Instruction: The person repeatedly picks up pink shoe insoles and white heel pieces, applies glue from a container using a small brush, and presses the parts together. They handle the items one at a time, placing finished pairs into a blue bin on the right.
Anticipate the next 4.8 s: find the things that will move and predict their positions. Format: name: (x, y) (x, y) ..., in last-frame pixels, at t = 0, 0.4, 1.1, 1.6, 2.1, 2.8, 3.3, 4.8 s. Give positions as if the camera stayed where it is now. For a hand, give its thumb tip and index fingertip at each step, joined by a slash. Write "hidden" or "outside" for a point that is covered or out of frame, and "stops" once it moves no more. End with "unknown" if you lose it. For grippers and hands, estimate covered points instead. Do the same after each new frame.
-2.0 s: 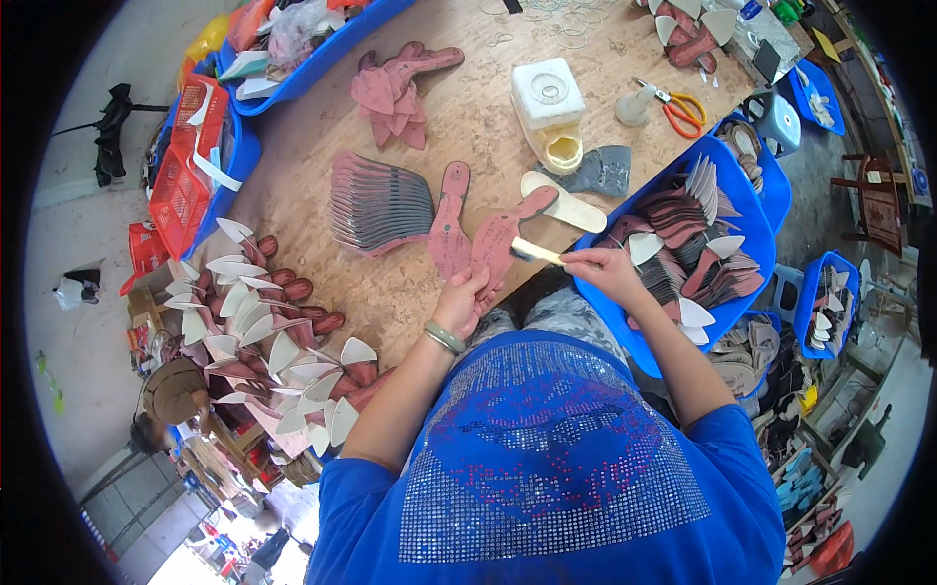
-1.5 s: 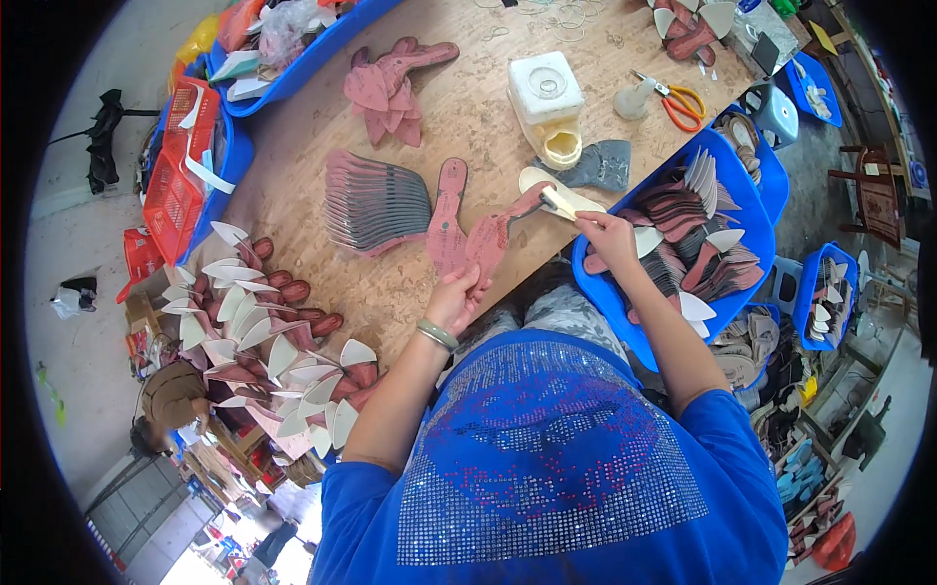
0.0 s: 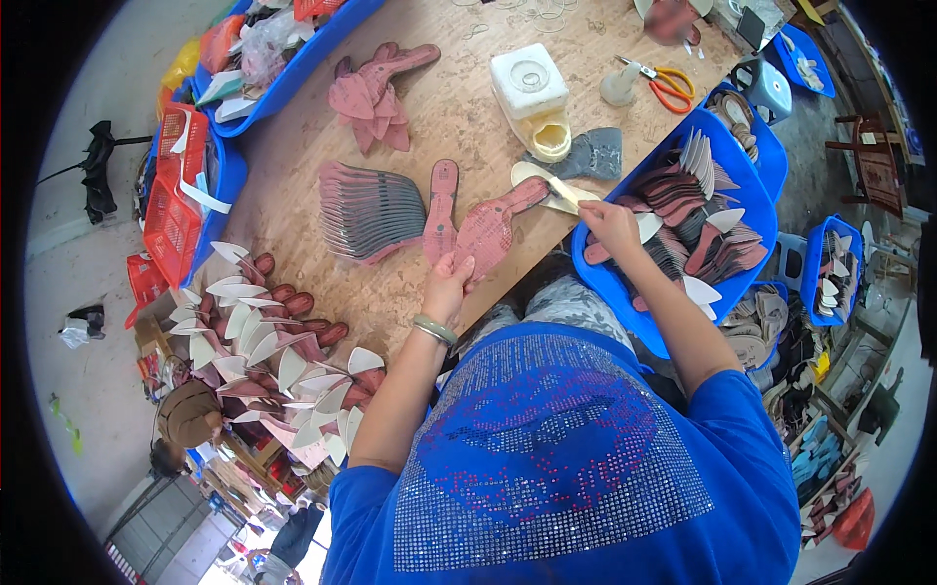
small cream-handled glue brush: (565, 193) (522, 226) (576, 164) (558, 139) (537, 242) (547, 175) (495, 225) (525, 246)
pink insole with white toe: (493, 227) (492, 229) (494, 227) (512, 220) (508, 219) (503, 226) stops
left hand: (472, 258)/(472, 252) (476, 261)/(477, 257) (483, 264)/(454, 237) (488, 253)/(495, 273) (480, 252)/(487, 259) (472, 260)/(479, 265) (476, 261)/(485, 267) (478, 261)/(485, 271)
right hand: (582, 211)/(583, 206) (549, 246)/(546, 235) (597, 183)/(597, 177) (578, 149)/(582, 152) (567, 253)/(565, 244) (568, 185)/(568, 181) (520, 237)/(520, 230) (554, 256)/(549, 249)

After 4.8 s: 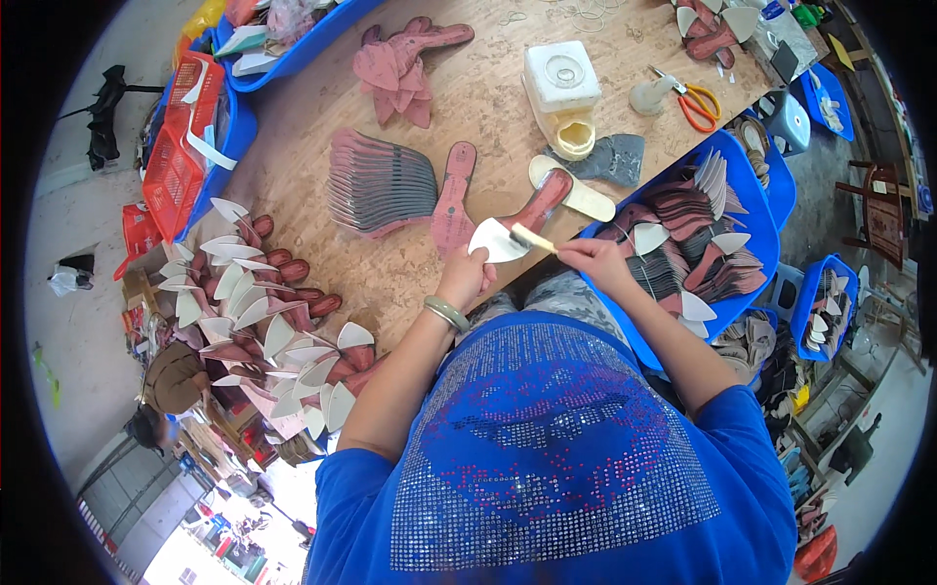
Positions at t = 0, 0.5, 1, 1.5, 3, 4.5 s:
small cream-handled glue brush: (534, 240) (567, 186) (545, 245) (555, 196) (557, 241) (516, 214)
pink insole with white toe: (523, 221) (527, 224) (520, 222) (373, 63) (404, 50) (404, 50)
pink insole with white toe: (454, 202) (454, 202) (454, 202) (454, 202) (505, 231) (503, 230)
left hand: (486, 249)/(491, 259) (491, 249)/(497, 256) (485, 250)/(492, 256) (371, 94)/(360, 82) (485, 260)/(493, 258) (478, 256)/(472, 251)
right hand: (562, 253)/(558, 246) (588, 203)/(589, 197) (571, 264)/(568, 255) (586, 218)/(576, 209) (588, 263)/(583, 252) (549, 231)/(547, 222)

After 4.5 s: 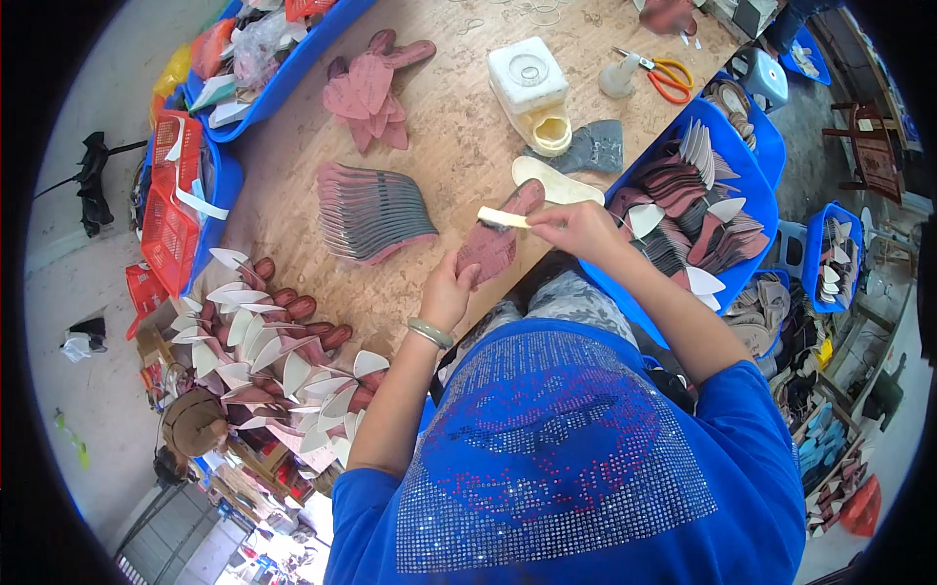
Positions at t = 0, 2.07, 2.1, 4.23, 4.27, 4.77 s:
small cream-handled glue brush: (505, 219) (550, 216) (554, 210) (534, 249) (533, 252) (525, 195)
left hand: (476, 267)/(470, 263) (472, 255)/(477, 260) (472, 255)/(477, 260) (481, 258)/(487, 261) stops
right hand: (540, 231)/(537, 223) (576, 232)/(574, 225) (579, 225)/(578, 219) (563, 258)/(560, 253) (562, 258)/(559, 254) (547, 210)/(546, 203)

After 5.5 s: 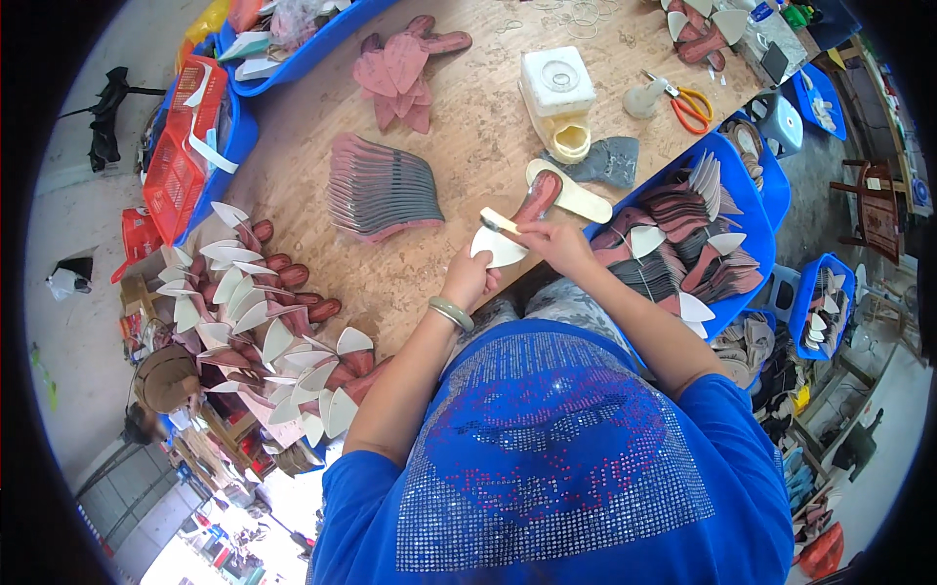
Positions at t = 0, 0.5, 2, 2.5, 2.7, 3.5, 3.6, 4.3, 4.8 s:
small cream-handled glue brush: (502, 224) (555, 173) (572, 209) (640, 178) (656, 196) (647, 180) (649, 181) (639, 177) (614, 174)
pink insole with white toe: (518, 221) (518, 227) (480, 230) (466, 213) (466, 215) (384, 100) (361, 72) (370, 67) (370, 67)
pink insole with white toe: hidden hidden hidden hidden hidden (410, 230) (410, 230) (410, 230) (410, 257)
left hand: (489, 253)/(496, 253) (485, 251)/(490, 253) (445, 265)/(451, 263) (434, 255)/(440, 251) (432, 256)/(439, 251) (359, 144)/(357, 141) (350, 114)/(342, 106) (380, 250)/(361, 228) (365, 274)/(361, 261)
right hand: (528, 234)/(526, 226) (573, 191)/(574, 186) (612, 224)/(598, 218) (654, 194)/(653, 188) (672, 208)/(671, 205) (669, 203)/(654, 192) (671, 204)/(657, 191) (660, 198)/(646, 188) (636, 193)/(633, 186)

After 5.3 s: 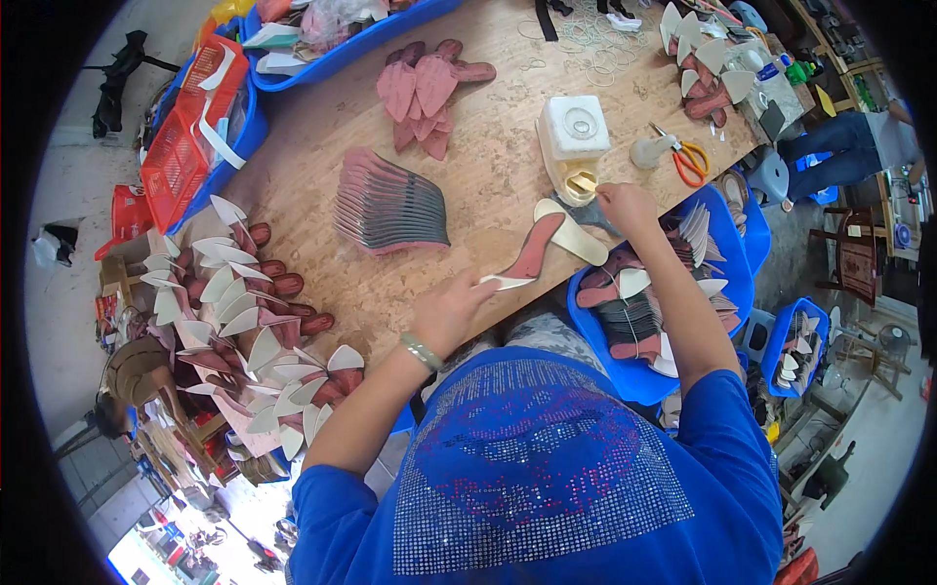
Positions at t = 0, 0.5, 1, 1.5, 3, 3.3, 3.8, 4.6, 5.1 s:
small cream-handled glue brush: (584, 184) (590, 225) (564, 262) (570, 218) (591, 239) (552, 289) (594, 186) (557, 267) (575, 246)
pink insole with white toe: (526, 260) (528, 263) (525, 263) (524, 261) (531, 263) (533, 261) (517, 255) (508, 253) (502, 252)
left hand: (483, 300)/(492, 289) (493, 305)/(507, 291) (487, 300)/(498, 288) (481, 298)/(498, 283) (493, 293)/(503, 281) (494, 292)/(502, 281) (488, 271)/(492, 276) (483, 274)/(489, 280) (474, 272)/(481, 274)
right hand: (604, 194)/(604, 194) (611, 244)/(608, 239) (588, 279)/(585, 274) (587, 229)/(586, 227) (606, 257)/(605, 251) (579, 300)/(574, 294) (613, 200)/(612, 198) (583, 286)/(579, 278) (588, 268)/(588, 263)

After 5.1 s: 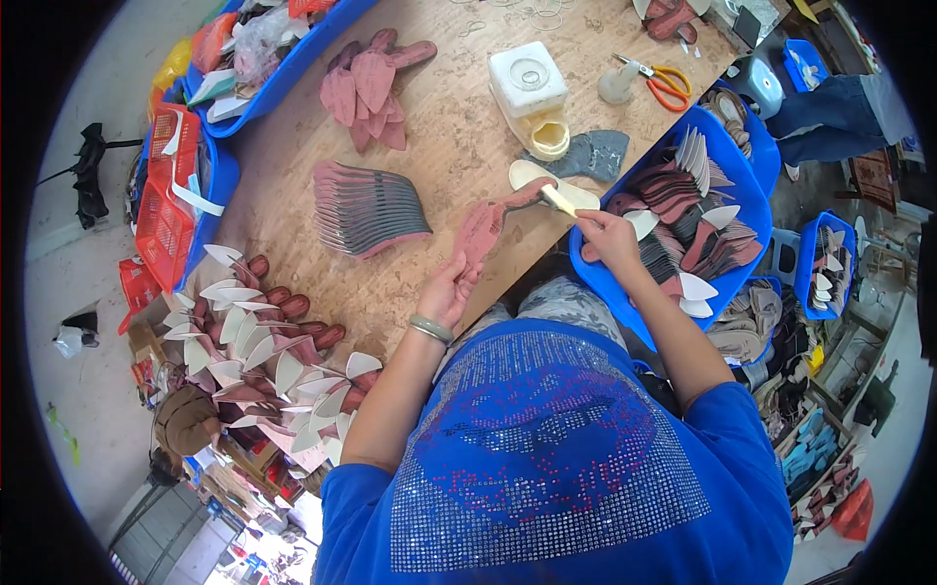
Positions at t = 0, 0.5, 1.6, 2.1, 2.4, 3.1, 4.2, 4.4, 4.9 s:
small cream-handled glue brush: (561, 202) (539, 182) (570, 203) (552, 214) (489, 119) (538, 140) (574, 148) (558, 137) (556, 138)
pink insole with white toe: (488, 225) (497, 228) (493, 224) (395, 146) (428, 166) (353, 116) (366, 79) stops
pink insole with white toe: (392, 241) (392, 241) (392, 241) (392, 241) hidden hidden (396, 247) (404, 256) (492, 236)
left hand: (459, 253)/(468, 254) (468, 248)/(469, 244) (468, 252)/(469, 255) (370, 207)/(377, 202) (387, 221)/(391, 212) (346, 156)/(353, 149) (351, 263)/(334, 244) (357, 277)/(348, 263) (442, 267)/(449, 255)
right hand: (580, 222)/(580, 216) (562, 197)/(561, 192) (587, 220)/(587, 218) (583, 232)/(577, 225) (535, 153)/(529, 139) (570, 161)/(571, 150) (596, 167)/(597, 160) (582, 149)/(581, 148) (576, 145)/(578, 147)

